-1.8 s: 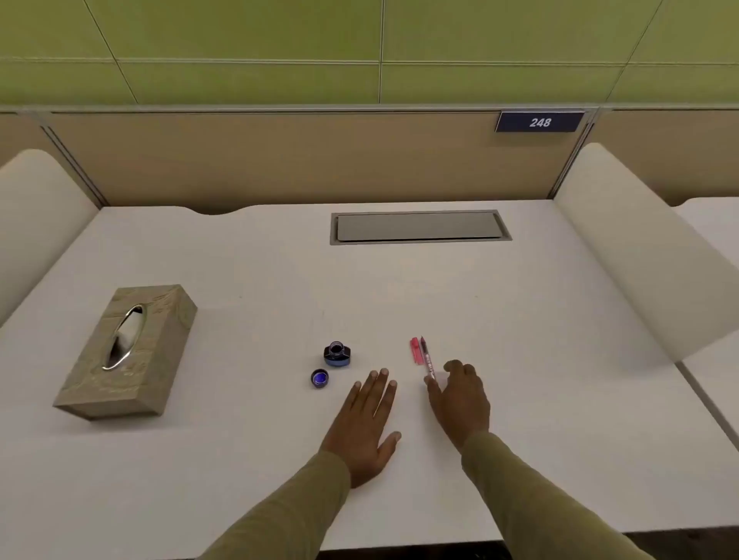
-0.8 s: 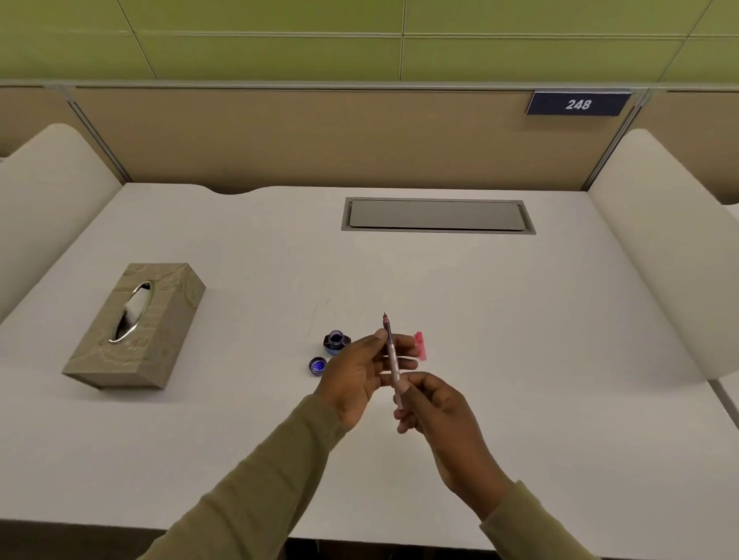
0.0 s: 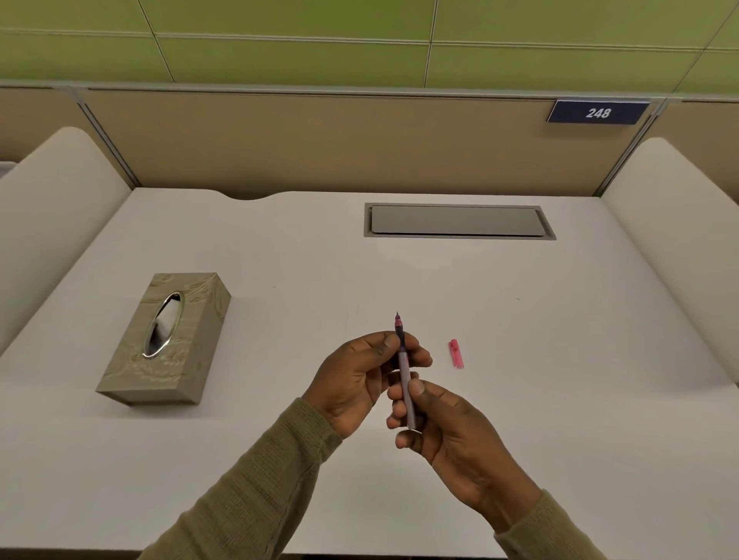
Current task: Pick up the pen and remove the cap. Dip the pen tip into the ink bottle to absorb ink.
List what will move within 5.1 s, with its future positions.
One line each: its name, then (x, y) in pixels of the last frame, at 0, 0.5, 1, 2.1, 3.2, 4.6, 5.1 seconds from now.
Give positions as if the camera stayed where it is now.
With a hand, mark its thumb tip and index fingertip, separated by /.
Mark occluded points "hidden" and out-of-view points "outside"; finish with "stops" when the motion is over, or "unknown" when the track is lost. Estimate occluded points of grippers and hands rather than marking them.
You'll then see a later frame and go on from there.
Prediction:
pink-tipped fountain pen with ink converter: (403, 352) (389, 353) (387, 359) (407, 361) (437, 368) (438, 376) (440, 378)
translucent silvery pen barrel: (409, 394) (397, 398) (392, 401) (415, 404) (455, 430) (475, 366) (473, 365)
left hand: (392, 339)/(416, 345) (383, 342)/(401, 346) (379, 345)/(400, 351) (399, 346)/(420, 351) (423, 349)/(447, 351) (427, 359)/(443, 361) (430, 360)/(445, 362)
right hand: (415, 382)/(386, 393) (391, 381)/(378, 391) (401, 377)/(364, 389) (418, 385)/(386, 401) (444, 405)/(425, 417) (476, 373)/(479, 364) (477, 371)/(483, 362)

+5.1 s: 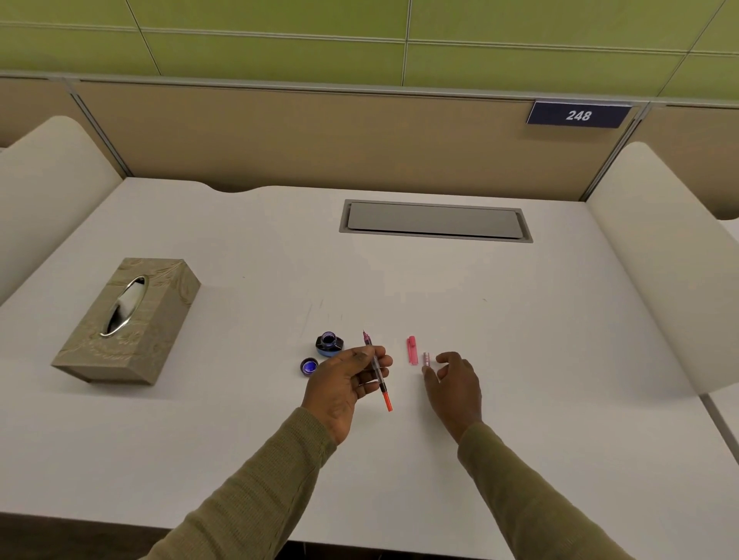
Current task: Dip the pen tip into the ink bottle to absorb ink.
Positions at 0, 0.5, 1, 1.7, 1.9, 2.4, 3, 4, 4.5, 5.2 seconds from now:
pink-tipped fountain pen with ink converter: (376, 369) (375, 357) (369, 332) (347, 309) (339, 314) (332, 320) stops
translucent silvery pen barrel: (427, 363) (412, 377) stops
left hand: (367, 351)/(382, 354) (362, 339)/(377, 337) (334, 317)/(344, 312) (339, 318)/(338, 317) (336, 321)/(333, 318) (333, 328)/(331, 321) (332, 329)/(329, 324) (328, 332)/(335, 329) stops
right hand: (429, 368)/(438, 360) (408, 366)/(395, 371) (389, 350)/(381, 351) (358, 293)/(356, 298) (347, 295)/(347, 298) (337, 301)/(338, 305) (327, 300)/(341, 303) (333, 306)/(337, 305) (330, 302)/(337, 300) (332, 305)/(338, 306)

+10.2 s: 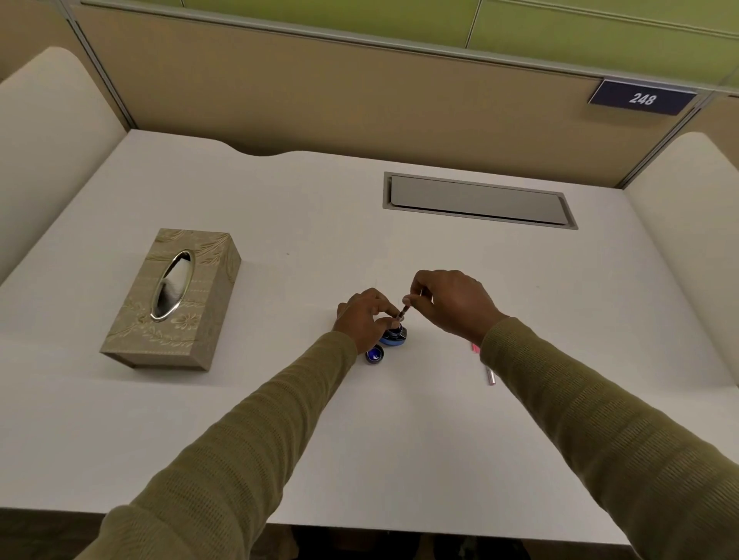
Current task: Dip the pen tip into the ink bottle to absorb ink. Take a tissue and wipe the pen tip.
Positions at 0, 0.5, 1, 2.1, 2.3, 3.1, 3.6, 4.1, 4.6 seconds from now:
pink-tipped fountain pen with ink converter: (404, 311) (406, 310) (413, 311) (427, 325) (425, 331) (416, 334) stops
white tissue: (177, 281) (177, 281) (177, 281) (177, 281) (177, 281) (177, 281) (181, 271) (178, 275) (172, 242)
left hand: (397, 320)/(400, 317) (398, 319)/(401, 316) (409, 322)/(407, 316) (373, 303)/(383, 298) (362, 306)/(369, 299) (167, 280)/(162, 274) (180, 266)/(169, 263) (172, 269)/(176, 269) (149, 229)/(146, 228)
right hand: (407, 295)/(416, 295) (415, 293)/(418, 295) (425, 297)/(421, 299) (453, 331)/(445, 333) (448, 342)/(453, 341) (434, 345)/(428, 342) stops

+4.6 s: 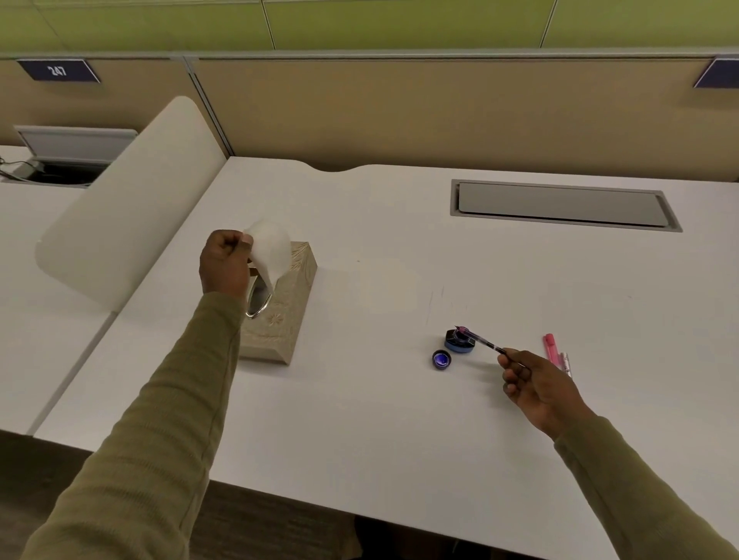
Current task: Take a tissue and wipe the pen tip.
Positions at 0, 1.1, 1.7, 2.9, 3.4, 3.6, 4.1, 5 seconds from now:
pink-tipped fountain pen with ink converter: (486, 343) (476, 345) (486, 358) (480, 348) (481, 352) (477, 358) (473, 354) (479, 356)
white tissue: (268, 249) (468, 335) (466, 324) (465, 328) (476, 336) (474, 335) (460, 323) (442, 320)
left hand: (247, 239)/(245, 239) (435, 329)/(443, 326) (456, 330)/(456, 323) (444, 323)/(451, 318) (451, 333)/(459, 328) (454, 334)/(460, 328) (440, 321)/(441, 314) (428, 323)/(433, 318)
right hand: (506, 356)/(501, 352) (502, 358)/(494, 352) (490, 360)/(491, 361) (497, 363)/(493, 372) (491, 369)/(497, 373) (486, 371)/(491, 378) (487, 368)/(483, 377) (490, 375)/(495, 384)

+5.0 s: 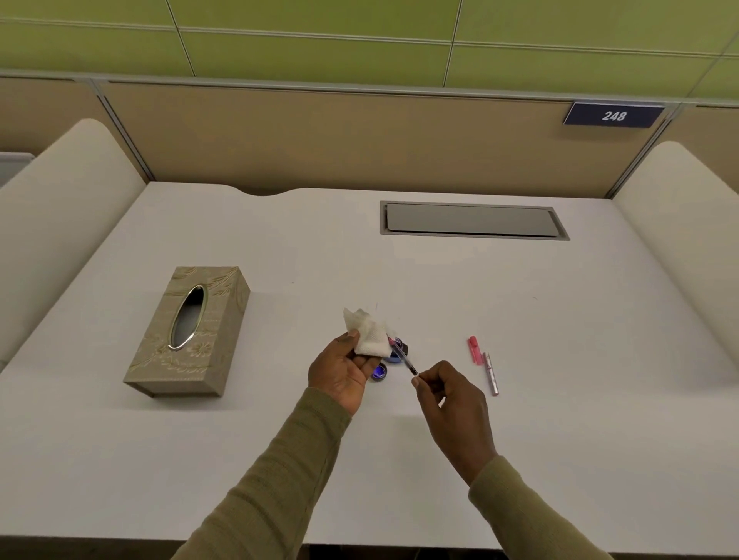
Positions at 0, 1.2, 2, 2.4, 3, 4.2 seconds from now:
pink-tipped fountain pen with ink converter: (408, 363) (414, 349) (419, 335) (424, 338) (425, 339) (421, 322)
translucent silvery pen barrel: (491, 374) (491, 374) (491, 374) (491, 374) (489, 366) (437, 380)
white tissue: (368, 331) (386, 365) (396, 346) (403, 350) (404, 346) (395, 311)
left hand: (359, 336)/(364, 331) (404, 339)/(407, 346) (416, 326)/(416, 332) (420, 329)/(421, 339) (421, 327)/(421, 334) (415, 307)/(415, 310)
right hand: (419, 379)/(423, 387) (425, 366)/(405, 372) (434, 363)/(431, 370) (434, 356)/(433, 362) (477, 368)/(494, 362) (438, 381)/(435, 378)

